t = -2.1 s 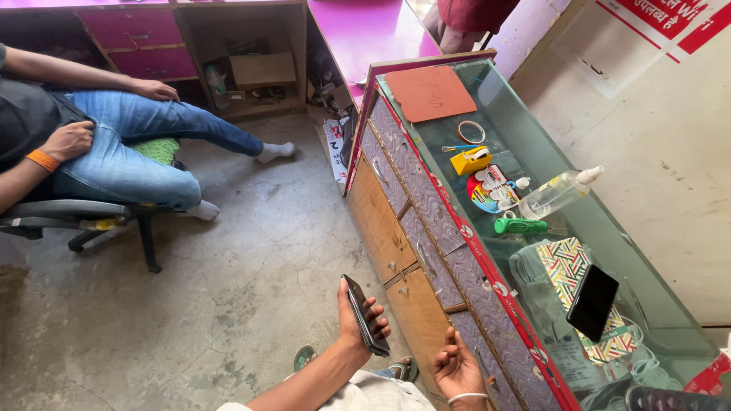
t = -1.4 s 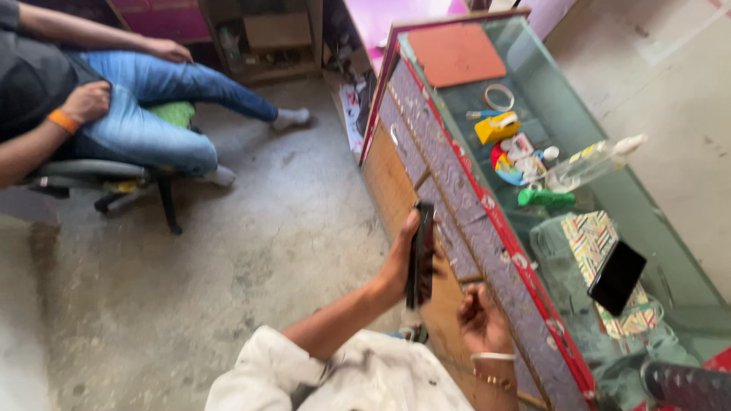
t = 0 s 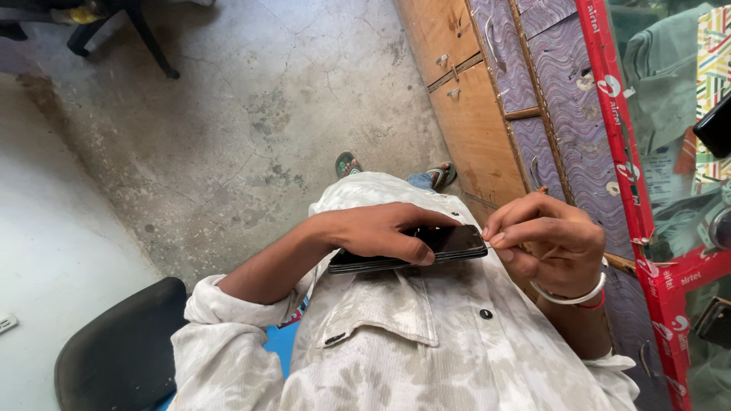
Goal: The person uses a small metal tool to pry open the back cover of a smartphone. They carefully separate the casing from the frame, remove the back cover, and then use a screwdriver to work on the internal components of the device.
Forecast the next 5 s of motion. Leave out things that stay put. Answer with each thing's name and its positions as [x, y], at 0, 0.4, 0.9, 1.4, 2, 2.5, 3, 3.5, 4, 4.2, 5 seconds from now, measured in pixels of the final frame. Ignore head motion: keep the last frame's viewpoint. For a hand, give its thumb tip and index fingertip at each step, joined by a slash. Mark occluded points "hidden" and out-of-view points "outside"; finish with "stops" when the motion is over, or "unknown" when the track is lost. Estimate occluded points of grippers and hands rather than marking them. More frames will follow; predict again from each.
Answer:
black smartphone with cracked glass: [409, 249] [414, 244] [402, 251] [404, 250] [422, 172] outside [364, 45] [496, 144] [499, 148] stops
small metal pry blade: [488, 244] [496, 243] [479, 262] [480, 252] hidden hidden hidden hidden hidden hidden hidden
left hand: [425, 259]/[457, 230] [431, 259]/[459, 223] [418, 273]/[450, 234] [426, 265]/[445, 223] [440, 172]/[432, 104] outside [358, 23]/outside [518, 165]/[511, 65] [522, 172]/[519, 66] [523, 172]/[521, 66] [524, 171]/[527, 62]
right hand: [498, 247]/[501, 240] [507, 251]/[510, 244] [494, 282]/[488, 266] [498, 273]/[490, 254] [503, 174]/[491, 160] [496, 169]/[488, 147] [515, 151]/[504, 132] [529, 157]/[539, 122] [533, 159]/[538, 130] [534, 158]/[539, 129] [539, 158]/[542, 127]

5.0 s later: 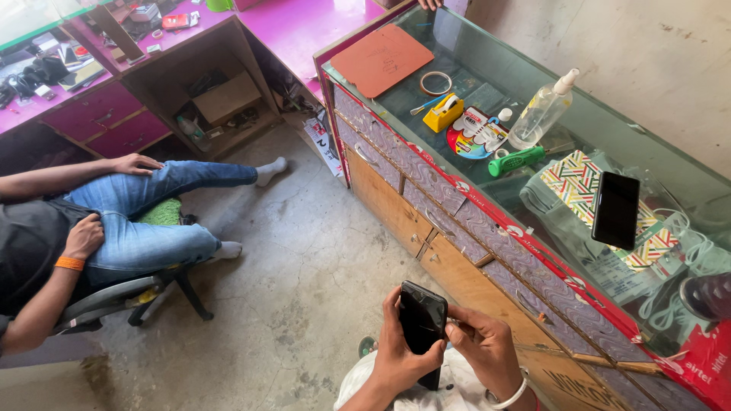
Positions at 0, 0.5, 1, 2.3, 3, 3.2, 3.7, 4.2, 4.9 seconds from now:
black smartphone with cracked glass: [423, 332] [423, 332] [422, 331] [419, 330] [414, 325] [410, 330] [417, 330] [415, 332] [406, 326]
left hand: [440, 343]/[403, 284] [440, 342]/[402, 284] [440, 340]/[402, 283] [435, 341]/[396, 286] [428, 337]/[391, 282] [428, 341]/[389, 286] [433, 341]/[394, 284] [431, 343]/[394, 284] [421, 334]/[384, 279]
right hand: [451, 328]/[442, 308] [450, 327]/[442, 307] [449, 324]/[441, 305] [448, 319]/[437, 304] [439, 317]/[429, 301] [440, 319]/[430, 305] [442, 318]/[435, 303] [440, 319]/[434, 303] [434, 314]/[427, 299]

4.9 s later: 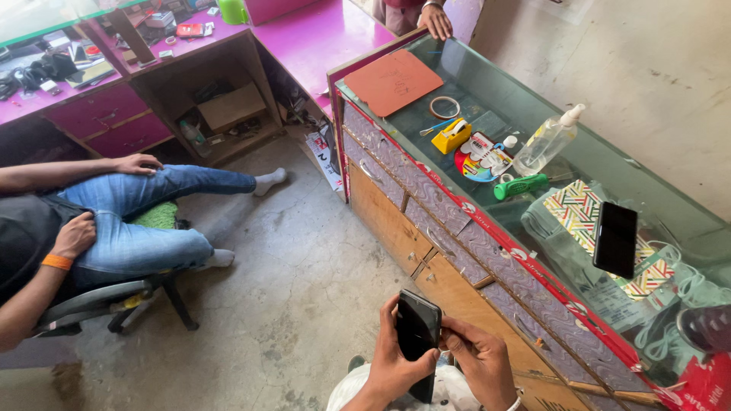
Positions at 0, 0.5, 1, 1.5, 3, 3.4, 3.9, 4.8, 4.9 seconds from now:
black smartphone with cracked glass: [418, 342] [358, 305] [301, 244] [245, 136] [245, 119] [267, 93] [301, 45] [332, 44] [333, 47]
left hand: [435, 352]/[401, 292] [375, 315]/[336, 281] [312, 240]/[277, 221] [242, 126]/[226, 124] [243, 109]/[245, 117] [267, 84]/[271, 93] [305, 36]/[313, 45] [341, 35]/[345, 50] [342, 38]/[344, 53]
right hand: [446, 335]/[440, 319] [403, 305]/[395, 296] [338, 222]/[331, 219] [312, 100]/[309, 98] [321, 29]/[321, 30] [326, 35]/[325, 36] [333, 33]/[334, 35] [347, 9]/[350, 10] [345, 7]/[348, 8]

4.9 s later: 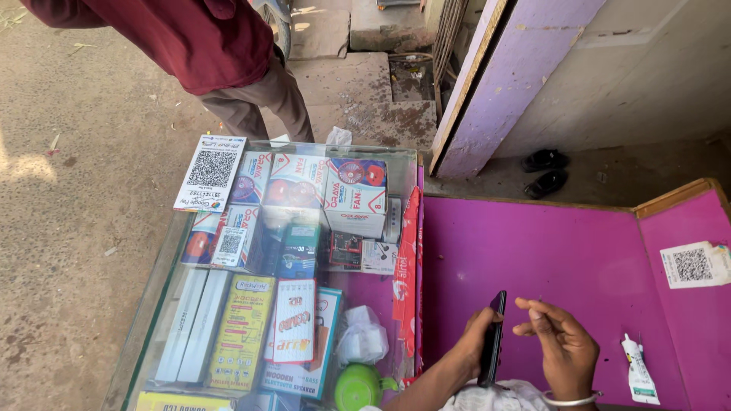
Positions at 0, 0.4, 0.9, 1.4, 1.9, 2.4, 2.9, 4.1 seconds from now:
black smartphone with cracked glass: [492, 338] [490, 339] [487, 342] [487, 339] [484, 342] [485, 342] [483, 342] [475, 345]
left hand: [498, 316]/[497, 316] [494, 307]/[500, 319] [488, 309]/[496, 318] [486, 308]/[494, 319] [486, 310]/[494, 323] [483, 311]/[494, 323] [481, 310]/[493, 324] [474, 314]/[494, 325]
right hand: [536, 313]/[531, 301] [509, 323]/[500, 310] [507, 324]/[497, 311] [507, 325]/[497, 313] [507, 327]/[497, 315] [505, 328]/[496, 316] [504, 328]/[493, 317] [499, 328]/[489, 315]

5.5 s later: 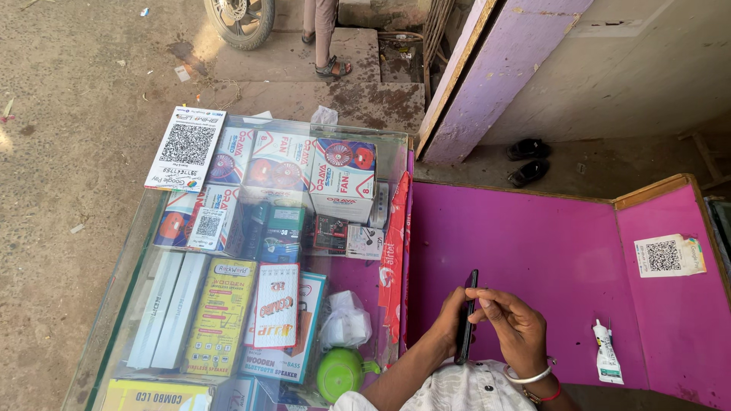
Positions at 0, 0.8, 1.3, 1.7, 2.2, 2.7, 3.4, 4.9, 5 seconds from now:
small metal pry blade: hidden hidden hidden hidden hidden hidden [506, 288] [496, 284] [493, 283]
left hand: [465, 287]/[476, 300] [464, 288]/[474, 298] [461, 288]/[476, 302] [460, 290]/[481, 303] [456, 291]/[474, 307] [465, 291]/[476, 303] [466, 315]/[503, 298] [458, 308]/[490, 284] [455, 307]/[487, 284]
right hand: [488, 304]/[479, 292] [488, 302]/[478, 292] [485, 303]/[478, 290] [487, 302]/[487, 278] [480, 303]/[480, 278] [491, 298]/[484, 283] [513, 284]/[517, 272] [632, 56]/outside [642, 36]/outside

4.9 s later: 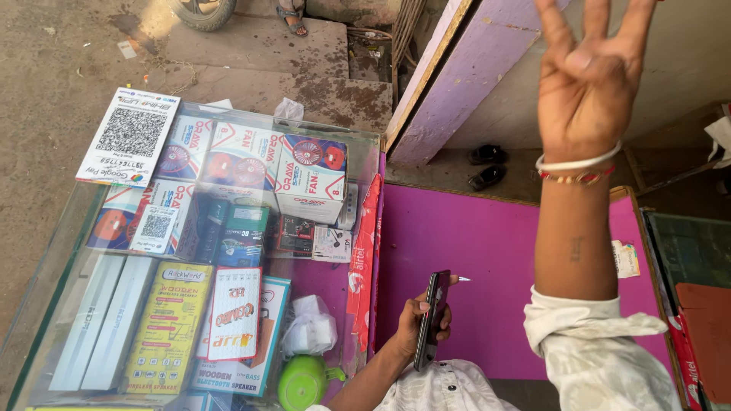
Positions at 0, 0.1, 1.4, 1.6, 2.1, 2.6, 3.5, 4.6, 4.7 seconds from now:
black smartphone with cracked glass: [432, 320] [430, 319] [425, 315] [424, 310] [425, 311] [428, 313] [427, 310] stops
small metal pry blade: [461, 279] [459, 278] [447, 274] [435, 277] [433, 279] [446, 276] [449, 274] stops
left hand: [427, 304]/[457, 280] [424, 303]/[453, 280] [419, 294]/[443, 274] [418, 290]/[437, 282] [419, 290]/[435, 289] [420, 292]/[440, 281] [421, 290]/[443, 276] stops
right hand: [571, 62]/outside [579, 45]/outside [463, 254]/[461, 251] [448, 270]/[445, 264] [442, 272]/[439, 269] [465, 254]/[455, 214] [594, 89]/[559, 33] [567, 178]/[499, 96] [496, 268]/[436, 187]

